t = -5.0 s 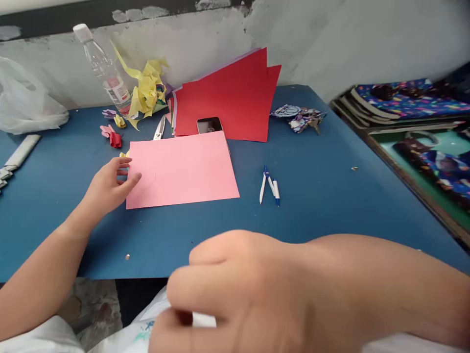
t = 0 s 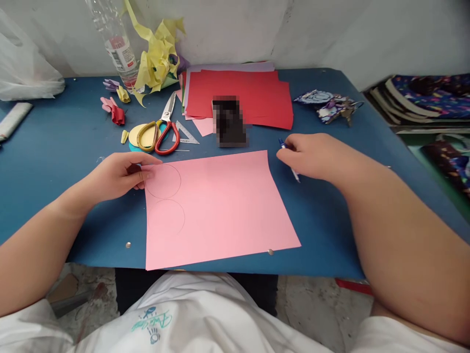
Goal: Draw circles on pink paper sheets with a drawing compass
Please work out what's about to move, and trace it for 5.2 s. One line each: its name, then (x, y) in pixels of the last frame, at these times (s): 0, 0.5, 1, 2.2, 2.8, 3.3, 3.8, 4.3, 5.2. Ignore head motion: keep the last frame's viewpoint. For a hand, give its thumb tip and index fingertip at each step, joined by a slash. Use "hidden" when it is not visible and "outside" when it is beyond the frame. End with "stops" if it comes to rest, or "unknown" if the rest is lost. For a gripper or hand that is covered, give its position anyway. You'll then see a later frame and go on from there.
pink paper sheets: (215, 206) (200, 164) (216, 140) (202, 186) (203, 205) (203, 203) (204, 203) (212, 201) (212, 201)
blue and white drawing compass: (289, 162) (289, 162) (289, 162) (289, 162) (289, 162) (289, 162) (289, 162) (278, 160) (196, 147)
left hand: (156, 176)/(159, 168) (109, 139)/(83, 95) (146, 163)/(135, 147) unknown
right hand: (283, 153)/(288, 159) (265, 144)/(258, 141) (296, 153)/(290, 154) (232, 168)/(238, 161) (246, 165)/(246, 141) (250, 163)/(242, 157) (262, 152)/(256, 142) (268, 153)/(275, 149) (203, 136)/(200, 135)

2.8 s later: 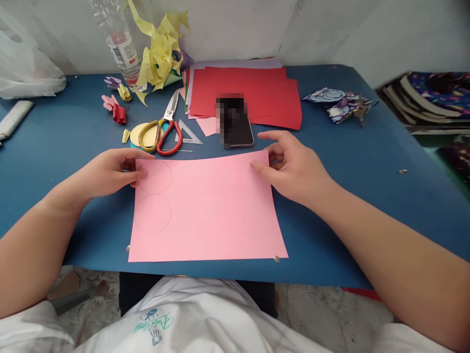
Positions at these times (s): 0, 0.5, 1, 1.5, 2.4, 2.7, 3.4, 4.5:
pink paper sheets: (206, 207) (206, 205) (207, 205) (215, 204) stops
blue and white drawing compass: (293, 163) (293, 163) (293, 163) (285, 161) (199, 148) (199, 147) (196, 150) (179, 148)
left hand: (152, 176)/(155, 164) (149, 173)/(154, 163) (146, 170)/(152, 161) (157, 171)/(157, 161) (156, 172)/(156, 165) (156, 173)/(157, 167) (178, 188)/(185, 152) (186, 190)/(185, 168)
right hand: (251, 166)/(251, 141) (255, 164)/(246, 158) (268, 153)/(262, 142) (273, 154)/(282, 150) (206, 136)/(204, 135) (205, 137)/(202, 135) (201, 139)/(198, 137) (187, 155)/(182, 150)

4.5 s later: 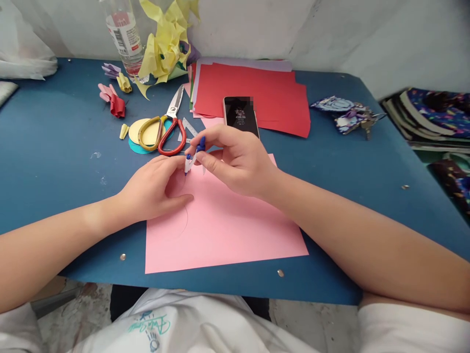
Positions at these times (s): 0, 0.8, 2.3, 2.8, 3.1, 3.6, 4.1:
blue and white drawing compass: (197, 155) (196, 158) (208, 150) (204, 155) (199, 164) stops
right hand: (195, 158)/(188, 151) (205, 147)/(184, 149) (216, 139)/(208, 143) (215, 146)/(204, 154) (209, 157)/(197, 162) (212, 157)/(193, 161) (212, 153)/(192, 157)

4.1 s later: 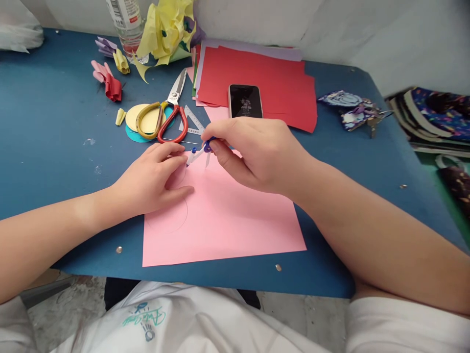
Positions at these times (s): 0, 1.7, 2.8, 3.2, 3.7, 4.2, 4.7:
blue and white drawing compass: (203, 152) (207, 150) (200, 159) (201, 148) (226, 147) (212, 150) (198, 154)
left hand: (190, 186)/(188, 168) (191, 187)/(191, 162) (191, 186)/(190, 162) (191, 187)/(188, 157) (189, 186)/(186, 156) (191, 204)/(191, 160) (191, 208)/(189, 159)
right hand: (217, 142)/(194, 146) (224, 138)/(207, 147) (216, 136)/(210, 160) (216, 121)/(204, 137) (252, 133)/(252, 145) unknown

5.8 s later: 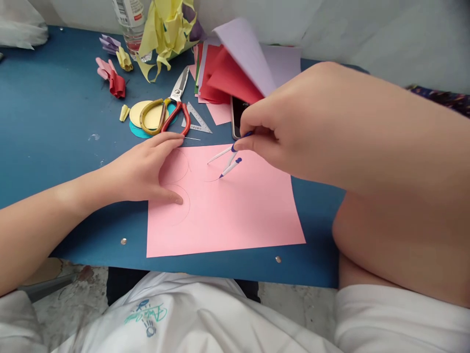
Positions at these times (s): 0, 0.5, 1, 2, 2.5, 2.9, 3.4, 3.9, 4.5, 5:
blue and white drawing compass: (230, 157) (221, 148) (210, 138) (204, 141) (213, 136) (210, 137) (224, 157) (206, 158) (210, 152) (208, 154)
left hand: (187, 203)/(186, 143) (182, 194)/(183, 136) (179, 195)/(183, 137) (180, 189)/(182, 135) (182, 190)/(182, 137) (181, 191)/(182, 140) (184, 194)/(182, 156) stops

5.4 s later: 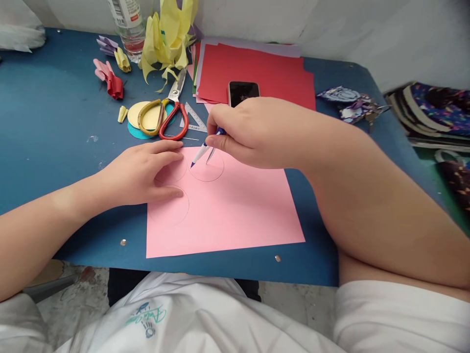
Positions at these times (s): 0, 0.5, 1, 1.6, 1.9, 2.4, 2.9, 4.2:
blue and white drawing compass: (206, 148) (224, 135) (238, 173) (239, 183) (239, 183) (240, 182) (240, 183) (232, 188)
left hand: (184, 193)/(183, 159) (181, 204)/(184, 158) stops
right hand: (208, 139)/(214, 139) (220, 143)/(227, 146) (223, 178)/(238, 173) (230, 189)/(232, 186) (227, 189)/(233, 186) (229, 189)/(232, 186) (231, 187)/(234, 187) (237, 195)/(225, 190)

